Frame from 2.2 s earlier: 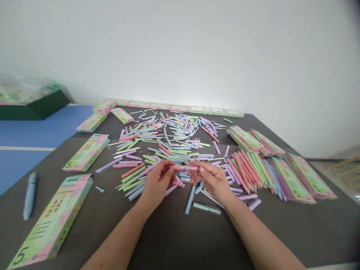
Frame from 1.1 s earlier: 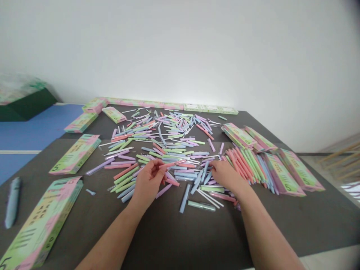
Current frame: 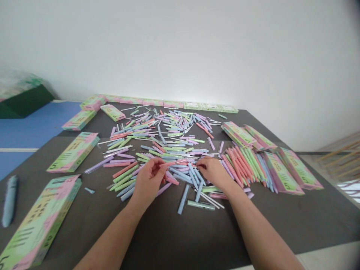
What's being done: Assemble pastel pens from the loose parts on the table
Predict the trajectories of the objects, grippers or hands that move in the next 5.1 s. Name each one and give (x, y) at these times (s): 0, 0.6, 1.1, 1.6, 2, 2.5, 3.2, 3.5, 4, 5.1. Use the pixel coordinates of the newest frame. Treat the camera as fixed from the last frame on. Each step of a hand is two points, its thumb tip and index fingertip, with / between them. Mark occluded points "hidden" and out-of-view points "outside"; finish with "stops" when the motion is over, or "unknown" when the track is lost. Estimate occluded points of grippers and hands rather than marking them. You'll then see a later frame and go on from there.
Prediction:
pink pen barrel: (170, 163) (169, 163) (171, 164) (177, 171) (179, 176) (178, 181) stops
left hand: (169, 166)/(166, 166) (169, 166)/(167, 166) (170, 167)/(168, 168) (172, 174)/(171, 173) (171, 181)/(171, 182) (163, 172)/(167, 168) (175, 179)/(174, 178) stops
right hand: (200, 166)/(195, 167) (211, 157)/(210, 158) (217, 161)/(213, 161) (227, 151)/(227, 152) (218, 165)/(217, 164) (216, 164)/(217, 167) (249, 179)/(248, 175) (240, 198)/(235, 198) (233, 194)/(231, 195) (223, 172)/(224, 172)

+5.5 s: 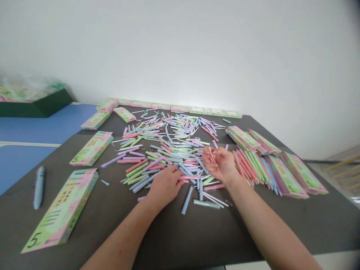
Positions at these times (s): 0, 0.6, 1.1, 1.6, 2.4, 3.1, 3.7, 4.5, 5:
coral pen barrel: hidden hidden hidden hidden (160, 150) (163, 158) (164, 160) (157, 159) (145, 159)
small coral pen tip: (212, 155) (195, 161) (190, 157) (188, 157) (189, 162) (192, 164) (196, 166) hidden hidden
left hand: (184, 180)/(184, 179) (158, 163)/(163, 160) (160, 162)/(163, 159) (134, 164)/(140, 162) (159, 158)/(159, 157) (166, 159)/(160, 147) (168, 159)/(161, 151) (159, 156)/(153, 150) (146, 156)/(141, 149)
right hand: (213, 153)/(211, 155) (196, 163)/(194, 164) (192, 161)/(192, 165) (190, 162)/(192, 167) (194, 165)/(195, 168) (202, 155)/(199, 154) (197, 156)/(185, 155) (202, 160)/(202, 153) (205, 159)/(201, 159)

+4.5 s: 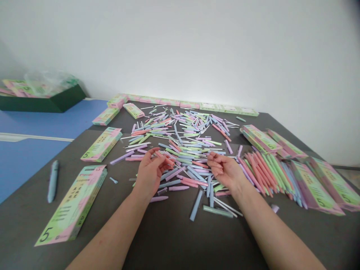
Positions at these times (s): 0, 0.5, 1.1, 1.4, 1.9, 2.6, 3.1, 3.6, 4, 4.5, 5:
coral pen barrel: (165, 159) (153, 158) (145, 158) (146, 159) (167, 173) hidden hidden (160, 164) (151, 160) hidden hidden
left hand: (167, 156)/(161, 149) (153, 156)/(149, 147) (145, 152)/(138, 146) (146, 153)/(139, 146) (170, 162)/(168, 155) (187, 173)/(188, 170) (188, 175)/(189, 171) (166, 161)/(168, 159) (156, 156)/(157, 154) (158, 153)/(155, 153) (191, 170)/(191, 170)
right hand: (214, 162)/(214, 155) (216, 160)/(211, 161) (212, 166)/(210, 167) (213, 174)/(209, 175) (205, 174)/(205, 178) (160, 149)/(161, 148) (164, 150)/(166, 151) (126, 142)/(128, 141) (124, 142)/(124, 142) (164, 150)/(170, 156) (191, 172)/(192, 174)

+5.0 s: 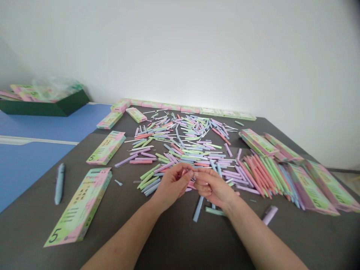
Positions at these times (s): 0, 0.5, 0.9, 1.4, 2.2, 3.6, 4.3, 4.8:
left hand: (195, 172)/(194, 172) (186, 165)/(184, 170) (187, 166)/(185, 168) (189, 169)/(190, 168) (191, 171)/(192, 170) (194, 177)/(195, 177) (195, 177)/(190, 177) (199, 183)/(194, 172)
right hand: (195, 174)/(195, 176) (198, 180)/(195, 171) (198, 171)/(191, 173) (201, 173)/(196, 173) (203, 172)/(201, 171) (202, 176)/(196, 173) (199, 176)/(192, 175) (195, 175)/(192, 177)

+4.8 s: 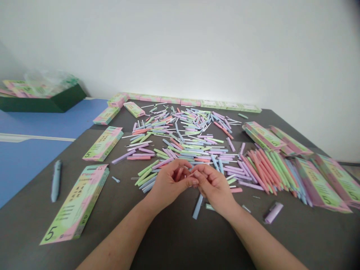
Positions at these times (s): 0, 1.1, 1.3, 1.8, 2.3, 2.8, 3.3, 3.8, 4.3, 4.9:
coral pen barrel: (180, 174) (189, 163) (192, 163) (196, 164) (196, 164) (195, 169) (183, 157) (162, 149) (165, 149) (174, 153)
left hand: (198, 181)/(193, 169) (180, 160)/(175, 161) (182, 161)/(176, 162) (189, 167)/(191, 163) (191, 168)/(194, 165) (195, 172)/(196, 178) (186, 163)/(186, 163) (168, 158)/(168, 156) (168, 156)/(172, 154) (175, 156)/(181, 158)
right hand: (194, 172)/(191, 174) (214, 161)/(209, 162) (214, 161)/(209, 162) (210, 161)/(203, 160) (211, 162)/(201, 159) (208, 162)/(200, 161) (213, 158)/(211, 158) (205, 161)/(201, 161) (191, 171)/(191, 174) (196, 163)/(200, 166)

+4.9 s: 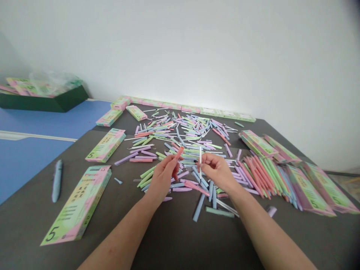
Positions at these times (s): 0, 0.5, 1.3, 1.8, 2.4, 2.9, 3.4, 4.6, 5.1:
coral pen barrel: (178, 156) (185, 162) (193, 173) (193, 171) (193, 173) (187, 166) (161, 148) (139, 149) (169, 165)
white pen refill: (200, 161) (208, 165) (213, 173) (208, 163) (204, 166) (193, 159) (163, 135) (140, 136) (174, 154)
left hand: (179, 159)/(184, 161) (181, 162)/(189, 163) (190, 172)/(193, 175) (193, 171)/(194, 180) (197, 174)/(198, 179) (190, 165)/(190, 172) (162, 147)/(167, 153) (142, 149)/(147, 155) (170, 163)/(174, 172)
right hand: (198, 166)/(202, 170) (210, 170)/(205, 167) (208, 176)/(208, 173) (214, 162)/(210, 161) (207, 161)/(204, 162) (203, 174)/(199, 162) (202, 171)/(199, 164) (182, 152)/(173, 154) (177, 134)/(172, 129)

